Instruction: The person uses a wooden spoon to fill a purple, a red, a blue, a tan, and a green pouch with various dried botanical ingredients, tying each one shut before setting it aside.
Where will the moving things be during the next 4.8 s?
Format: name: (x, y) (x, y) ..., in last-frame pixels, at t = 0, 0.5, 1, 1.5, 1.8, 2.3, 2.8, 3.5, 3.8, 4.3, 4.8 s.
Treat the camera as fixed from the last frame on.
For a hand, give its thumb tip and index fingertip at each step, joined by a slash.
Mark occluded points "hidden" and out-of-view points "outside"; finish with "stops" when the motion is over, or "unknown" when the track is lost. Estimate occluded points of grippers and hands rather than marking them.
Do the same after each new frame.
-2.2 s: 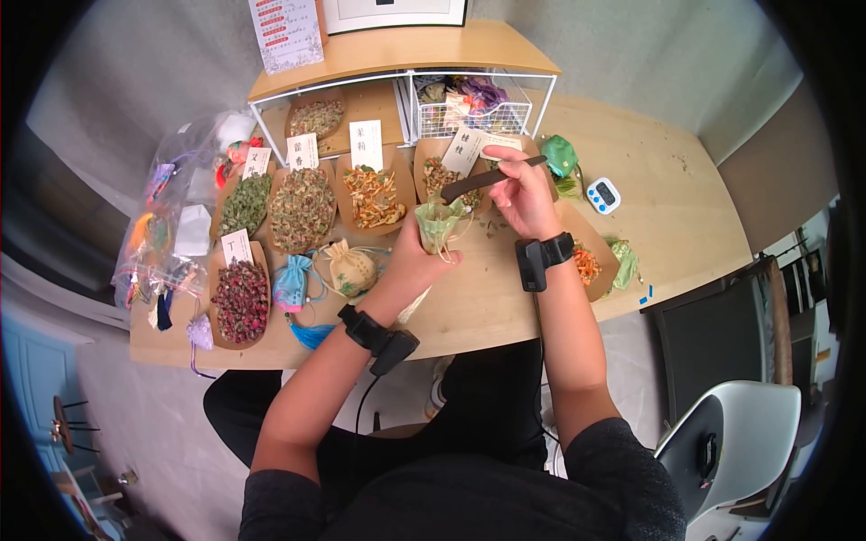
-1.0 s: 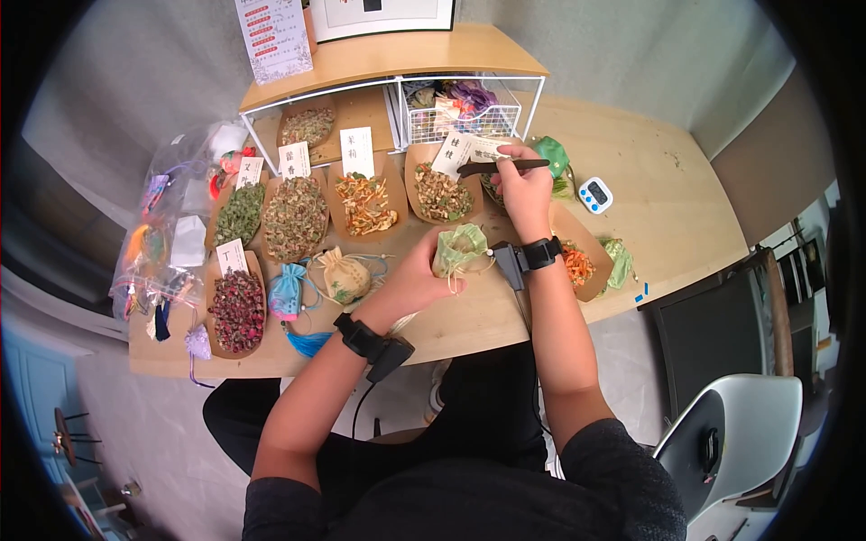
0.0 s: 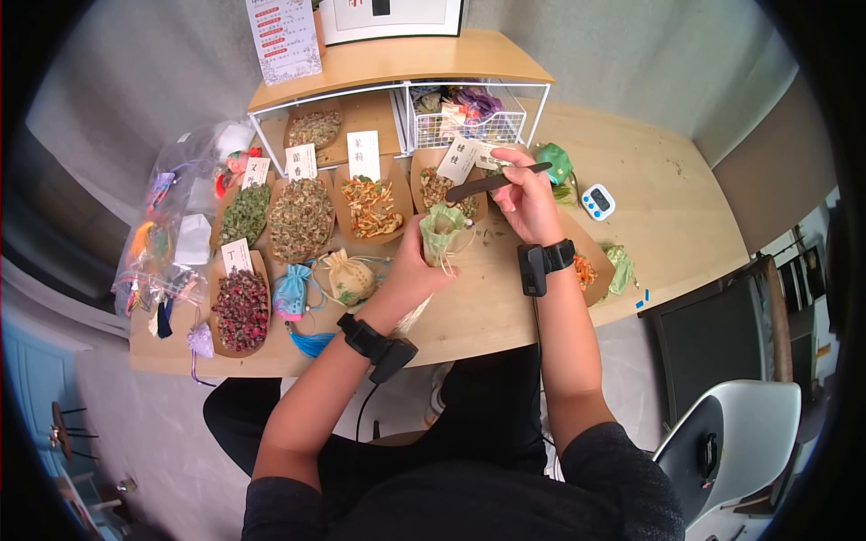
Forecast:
light green drawstring pouch: (441, 231) (458, 239) (465, 255) (464, 252) (465, 253) (465, 253) (436, 234) (476, 274) (476, 273) (447, 232) (470, 260)
dark wooden tongs: (497, 180) (489, 172) (478, 178) (496, 170) (480, 175) (476, 177) (490, 187) (474, 181) (471, 182) (492, 174) (496, 171)
left hand: (458, 270)/(441, 222) (460, 280)/(454, 231) (465, 297)/(469, 246) (467, 292)/(465, 245) (469, 295)/(466, 245) (468, 294)/(466, 247) (456, 269)/(441, 226) (472, 311)/(481, 258) (471, 311)/(481, 260) (461, 273)/(447, 222) (470, 299)/(471, 257)
right hand: (510, 169)/(495, 154) (486, 168)/(486, 163) (475, 175)/(476, 166) (490, 167)/(490, 160) (476, 175)/(477, 166) (472, 175)/(472, 165) (504, 172)/(486, 158) (470, 179)/(470, 173) (467, 180)/(466, 172) (506, 166)/(490, 152) (503, 162)/(495, 158)

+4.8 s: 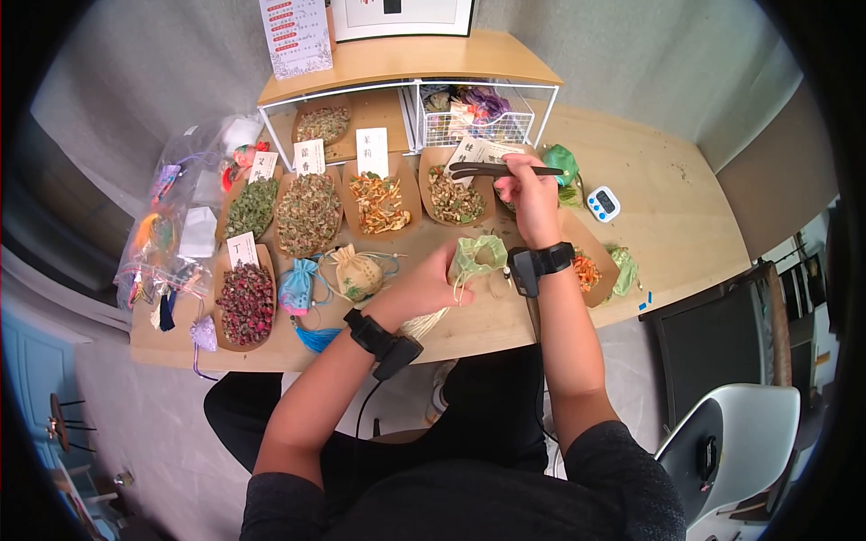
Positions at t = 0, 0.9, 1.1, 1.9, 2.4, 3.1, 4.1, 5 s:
light green drawstring pouch: (478, 258) (483, 267) (481, 263) (468, 246) (475, 257) (444, 223) (476, 260) (444, 221)
dark wooden tongs: (505, 170) (477, 185) (485, 179) (505, 166) (487, 179) (499, 174) (476, 182) (505, 176)
left hand: (477, 296)/(479, 255) (478, 308)/(486, 259) (478, 301)/(482, 248) (476, 282)/(471, 236) (480, 296)/(482, 249) (465, 259)/(452, 219) (480, 302)/(484, 254) (459, 258)/(447, 217)
right hand: (513, 161)/(504, 157) (473, 180)/(472, 173) (482, 175)/(479, 167) (512, 160)/(503, 154) (483, 175)/(482, 171) (514, 167)/(498, 153) (472, 180)/(476, 164) (519, 164)/(502, 147)

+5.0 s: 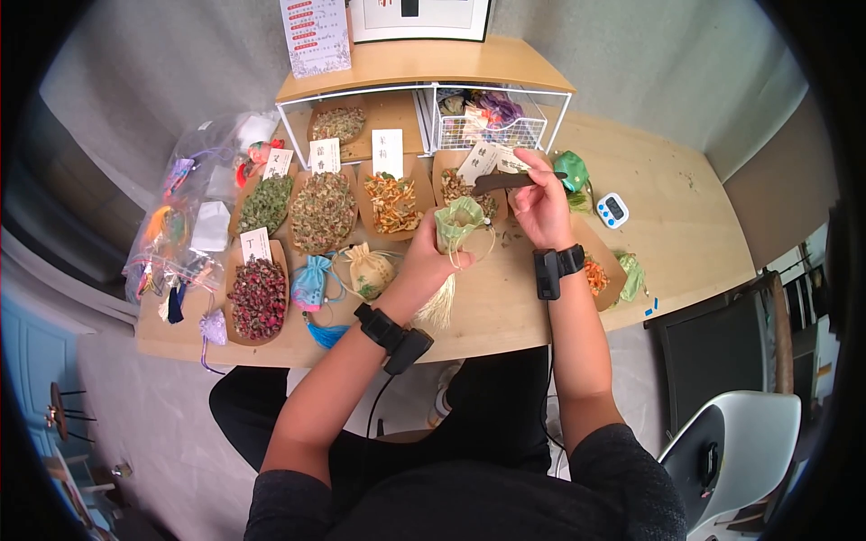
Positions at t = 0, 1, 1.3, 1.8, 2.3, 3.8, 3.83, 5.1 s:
light green drawstring pouch: (459, 222) (489, 262) (487, 257) (485, 254) (486, 255) (489, 262) stops
dark wooden tongs: (518, 180) (490, 183) (496, 182) (494, 183) (491, 184) (514, 175) (511, 174) (479, 185)
left hand: (473, 258)/(461, 218) (489, 295)/(493, 252) (487, 290)/(494, 248) (487, 288)/(492, 246) (485, 291)/(493, 249) (489, 290)/(489, 243) (490, 294)/(490, 247) (490, 301)/(494, 254)
right hand: (533, 169)/(517, 151) (487, 183)/(490, 171) (493, 179)/(493, 168) (490, 181)/(493, 168) (488, 183)/(489, 169) (516, 169)/(512, 165) (511, 170)/(508, 167) (481, 183)/(479, 171)

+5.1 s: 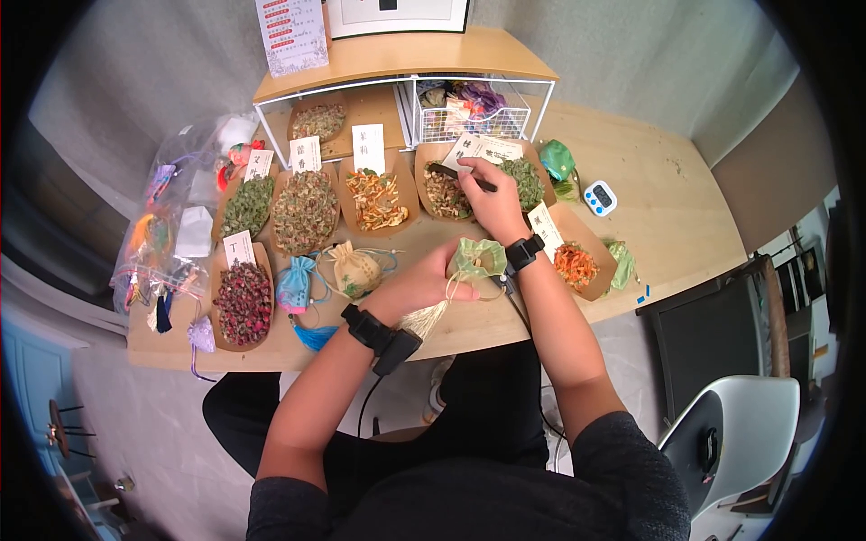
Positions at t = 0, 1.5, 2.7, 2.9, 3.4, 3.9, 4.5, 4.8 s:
light green drawstring pouch: (478, 260) (422, 211) (459, 237) (450, 229) (418, 210) (463, 243) (466, 244) (455, 234)
dark wooden tongs: (463, 177) (483, 180) (462, 175) (472, 162) (480, 177) (480, 173) (468, 178) (478, 164)
left hand: (478, 295)/(480, 248) (448, 236)/(428, 201) (470, 266)/(467, 224) (464, 258)/(459, 216) (446, 239)/(429, 204) (473, 273)/(471, 232) (475, 275)/(474, 231) (470, 260)/(464, 222)
right hand: (464, 175)/(462, 163) (504, 169)/(481, 149) (464, 176)/(460, 158) (484, 164)/(473, 148) (505, 169)/(482, 159) (479, 172)/(477, 165) (468, 177)/(468, 161) (487, 164)/(480, 145)

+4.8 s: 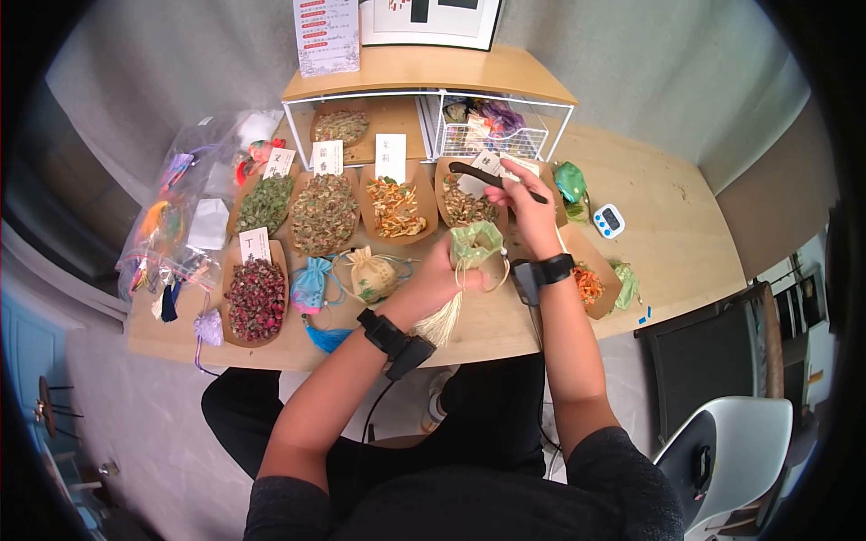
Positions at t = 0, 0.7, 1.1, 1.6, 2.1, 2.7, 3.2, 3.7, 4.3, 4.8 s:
light green drawstring pouch: (474, 246) (491, 269) (490, 284) (484, 299) (487, 282) (443, 228) (416, 222) (419, 222) (431, 221) (418, 216)
dark wooden tongs: (498, 181) (504, 179) (453, 204) (422, 212) (453, 190) (502, 178) (508, 176) (498, 182) (509, 172) (506, 176)
left hand: (488, 273)/(483, 236) (495, 302)/(500, 261) (488, 320)/(501, 276) (470, 340)/(493, 310) (476, 325)/(496, 291) (465, 263)/(465, 225) (419, 222)/(441, 207) (422, 222)/(442, 208) (452, 237)/(453, 228) (445, 231)/(441, 212)
right hand: (507, 181)/(500, 162) (517, 178)/(505, 172) (455, 208)/(453, 200) (423, 219)/(421, 211) (461, 189)/(457, 188) (524, 173)/(510, 176) (505, 169)/(506, 173) (495, 178)/(497, 177) (516, 163)/(509, 159) (509, 165)/(502, 166)

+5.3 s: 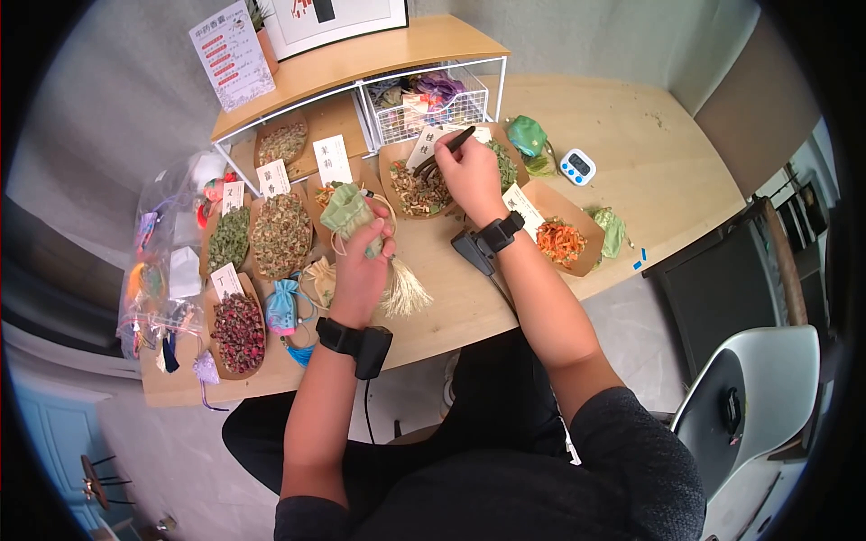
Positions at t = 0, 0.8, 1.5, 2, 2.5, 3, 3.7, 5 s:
light green drawstring pouch: (352, 218) (362, 216) (378, 216) (364, 215) (365, 215) (376, 215) (364, 214) (351, 214)
left hand: (377, 224)/(372, 204) (391, 225)/(385, 210) (407, 230)/(394, 212) (389, 219)/(385, 212) (389, 219)/(387, 214) (404, 223)/(393, 211) (393, 219)/(384, 209) (386, 216)/(359, 201)
right hand: (438, 148)/(444, 147) (449, 140)/(451, 135) (453, 133)/(449, 133) (436, 149)/(440, 148) (431, 154)/(434, 150) (444, 137)/(436, 134) (430, 155)/(434, 152) (428, 156)/(431, 152)

